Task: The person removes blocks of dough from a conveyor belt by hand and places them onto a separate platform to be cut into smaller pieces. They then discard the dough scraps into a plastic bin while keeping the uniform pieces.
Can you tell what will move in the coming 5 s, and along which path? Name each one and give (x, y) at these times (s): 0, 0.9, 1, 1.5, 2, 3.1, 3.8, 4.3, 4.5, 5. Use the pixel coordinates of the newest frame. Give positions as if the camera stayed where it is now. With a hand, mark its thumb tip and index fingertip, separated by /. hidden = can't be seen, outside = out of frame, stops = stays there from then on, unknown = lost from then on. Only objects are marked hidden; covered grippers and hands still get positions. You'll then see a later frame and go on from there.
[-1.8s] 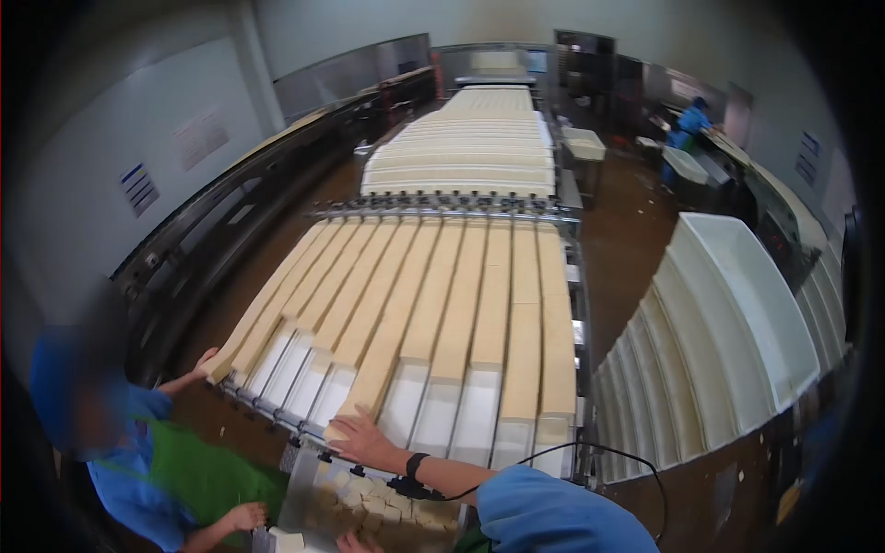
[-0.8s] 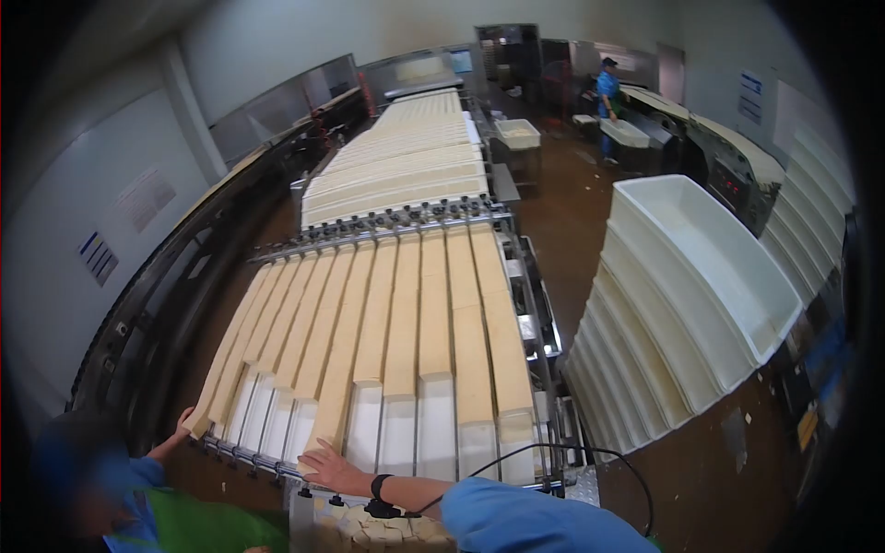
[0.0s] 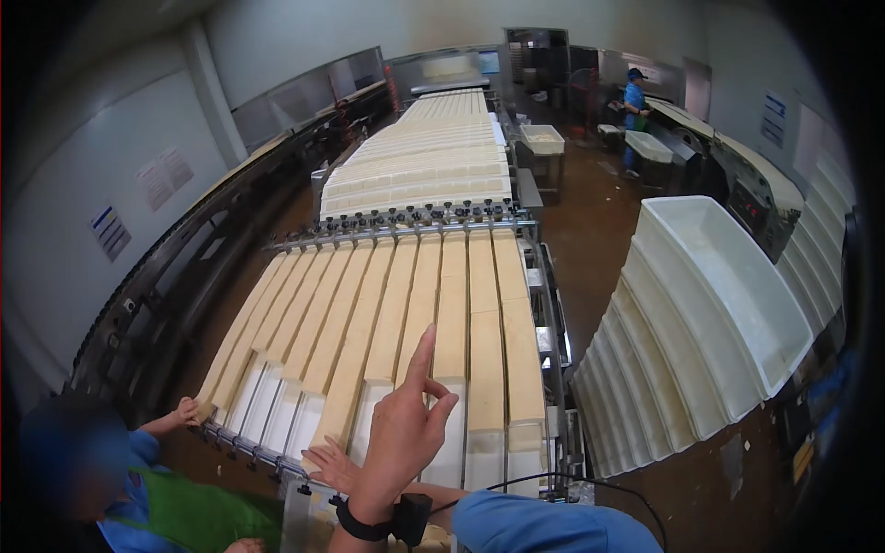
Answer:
left hand: (449, 401)/(425, 332) (409, 458)/(375, 409) (398, 475)/(364, 434) (334, 544)/(312, 525) outside outside outside outside outside outside
right hand: (317, 480)/(316, 476) (323, 471)/(320, 466) (321, 472)/(316, 466) (325, 471)/(301, 450) (461, 165)/(495, 141) outside outside outside outside outside/(343, 548)

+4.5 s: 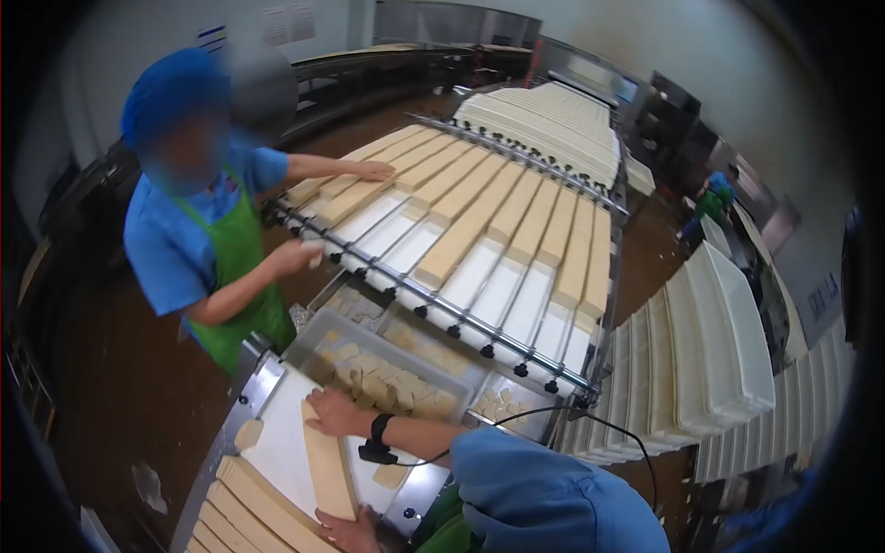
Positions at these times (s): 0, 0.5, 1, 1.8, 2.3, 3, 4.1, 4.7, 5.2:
long sliced dough block: (328, 463) (419, 414) (544, 340) (542, 290) (549, 276) (539, 288) stops
long sliced dough block: hidden hidden hidden hidden hidden (282, 530) (332, 487) (352, 462) (452, 308)
left hand: (357, 505)/(311, 506) (398, 456)/(368, 454) (492, 401)/(485, 371) (521, 330)/(507, 302) (472, 351)/(452, 323) (358, 551)/outside (343, 510)/(321, 511) (363, 512)/(345, 503) (410, 382)/(389, 369)
right hand: (311, 423)/(315, 401) (431, 378)/(440, 346) (564, 316)/(576, 297) (521, 317)/(524, 291) (513, 332)/(512, 301) (331, 452)/(309, 439) (344, 443)/(346, 423) (355, 443)/(348, 416) (451, 344)/(451, 306)

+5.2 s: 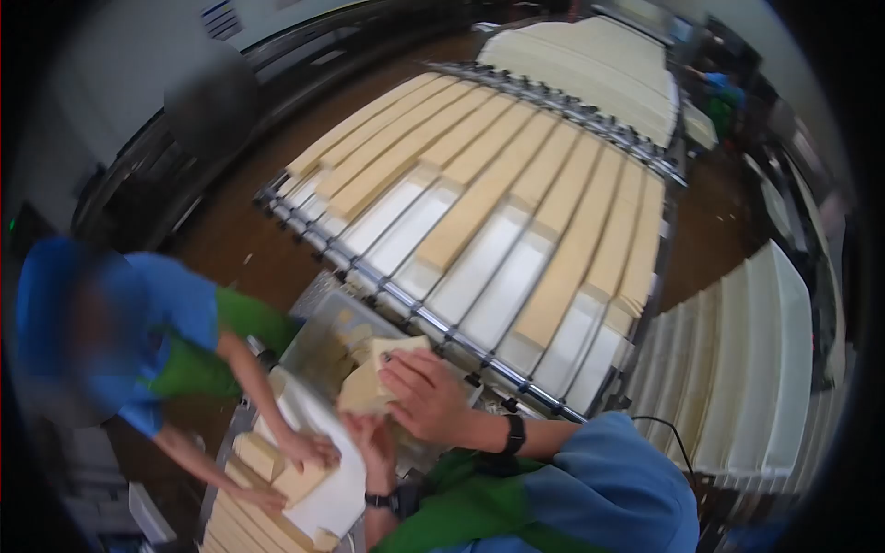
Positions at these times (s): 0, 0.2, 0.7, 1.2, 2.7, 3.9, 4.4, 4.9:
long sliced dough block: (379, 377) (400, 373) (373, 364) (468, 380) (596, 296) stops
long sliced dough block: hidden hidden hidden hidden (264, 529) (260, 520) (285, 500) (307, 485)
left hand: (370, 417)/(353, 397) (401, 399)/(390, 379) (378, 431)/(369, 413) (452, 422)/(428, 398) (335, 542)/(327, 539) (315, 538)/(293, 550) (325, 530)/(290, 527) (326, 514)/(297, 517)
right hand: (391, 406)/(382, 373) (396, 406)/(382, 372) (363, 413)/(344, 373) (511, 386)/(527, 352) (416, 418)/(396, 398) (243, 493)/(232, 473) (290, 463)/(288, 436) (323, 461)/(322, 425)

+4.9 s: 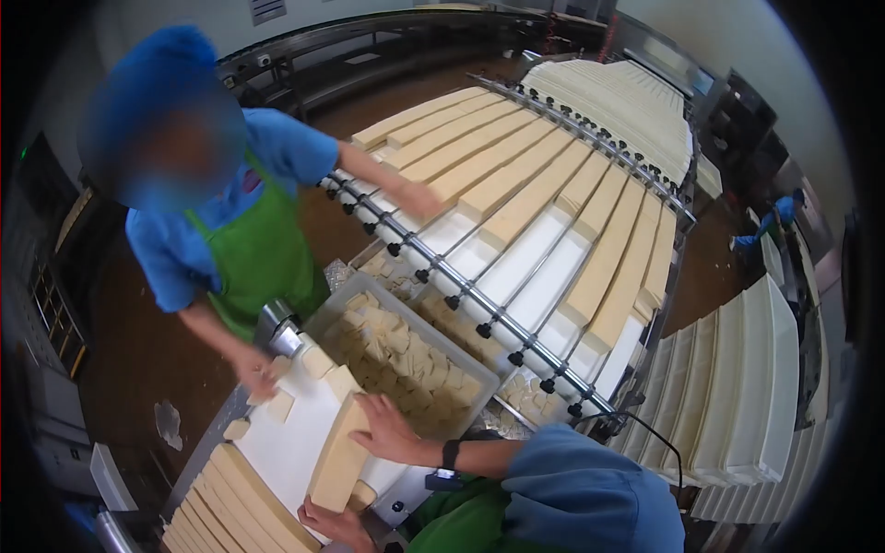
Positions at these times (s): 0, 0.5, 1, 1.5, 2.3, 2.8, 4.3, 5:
long sliced dough block: (340, 453) (519, 260) (544, 224) (547, 222) (547, 222) (547, 222) (547, 222) hidden
long sliced dough block: hidden hidden hidden (245, 502) (247, 519) (265, 492) (562, 265) (568, 257)
left hand: (339, 495)/(306, 495) (498, 317)/(474, 281) (505, 273)/(484, 252) (384, 394)/(373, 378) (302, 534)/(281, 550) (308, 520)/(278, 524) (541, 294)/(520, 269) (354, 430)/(329, 420)
right hand: (355, 430)/(361, 390) (532, 230)/(541, 221) (515, 265)/(527, 232) (491, 276)/(496, 240) (232, 470)/(220, 453) (269, 443)/(266, 419) (560, 259)/(574, 236) (459, 324)/(453, 294)

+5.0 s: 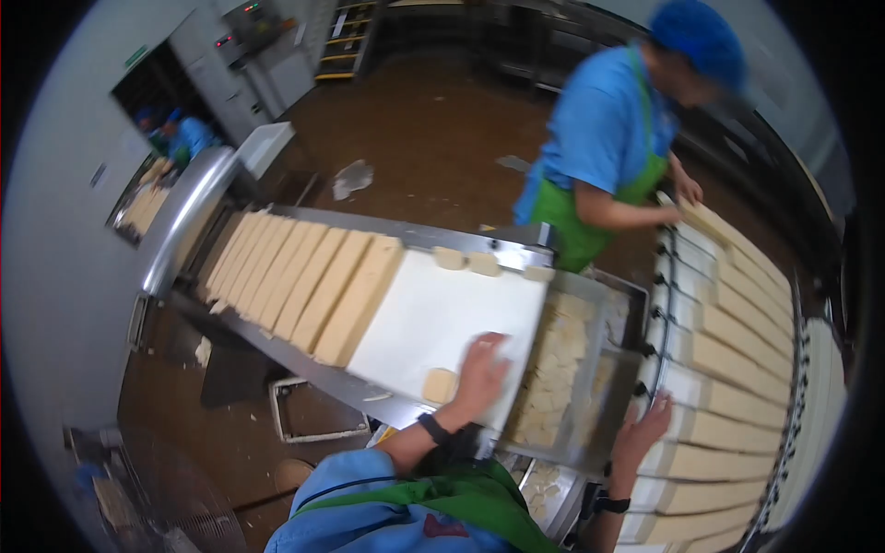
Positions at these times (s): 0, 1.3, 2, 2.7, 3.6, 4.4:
short sliced dough block: (353, 315) (426, 357) (459, 376) outside outside outside
left hand: (504, 367)/(504, 341) (395, 355)/(394, 342) (427, 365)/(426, 359) outside outside outside/(614, 547)
right hand: (632, 409)/(657, 390) (460, 357)/(482, 349) (477, 374)/(500, 365) outside (685, 552)/(692, 547) (642, 552)/(676, 548)

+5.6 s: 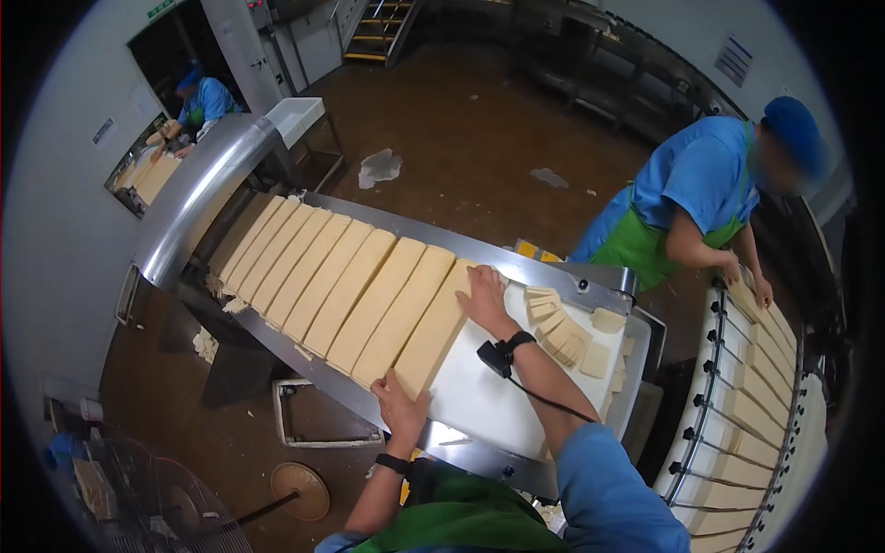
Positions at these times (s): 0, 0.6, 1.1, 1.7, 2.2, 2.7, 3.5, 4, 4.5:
long sliced dough block: (434, 329) (472, 351) (507, 370) (629, 460) (664, 514) stops
small stack of dough slices: hidden hidden hidden hidden hidden hidden (662, 517) (708, 491) (711, 488)
square dough piece: hidden hidden hidden hidden hidden hidden (641, 510) (605, 473) (579, 464)
left hand: (426, 395)/(390, 370) (446, 398)/(424, 365) (459, 409)/(455, 362) (588, 470)/(610, 446) (664, 542)/(690, 514) (657, 516)/(670, 494) (643, 515)/(657, 497) (606, 472)/(617, 452) (577, 465)/(590, 445)
right hand: (459, 297)/(470, 272) (503, 319)/(523, 304) (542, 360)/(567, 353) (671, 485)/(691, 487) (691, 516)/(699, 519) (664, 532)/(683, 532) (653, 527)/(682, 524) (700, 492)/(717, 491) (701, 490)/(724, 487)

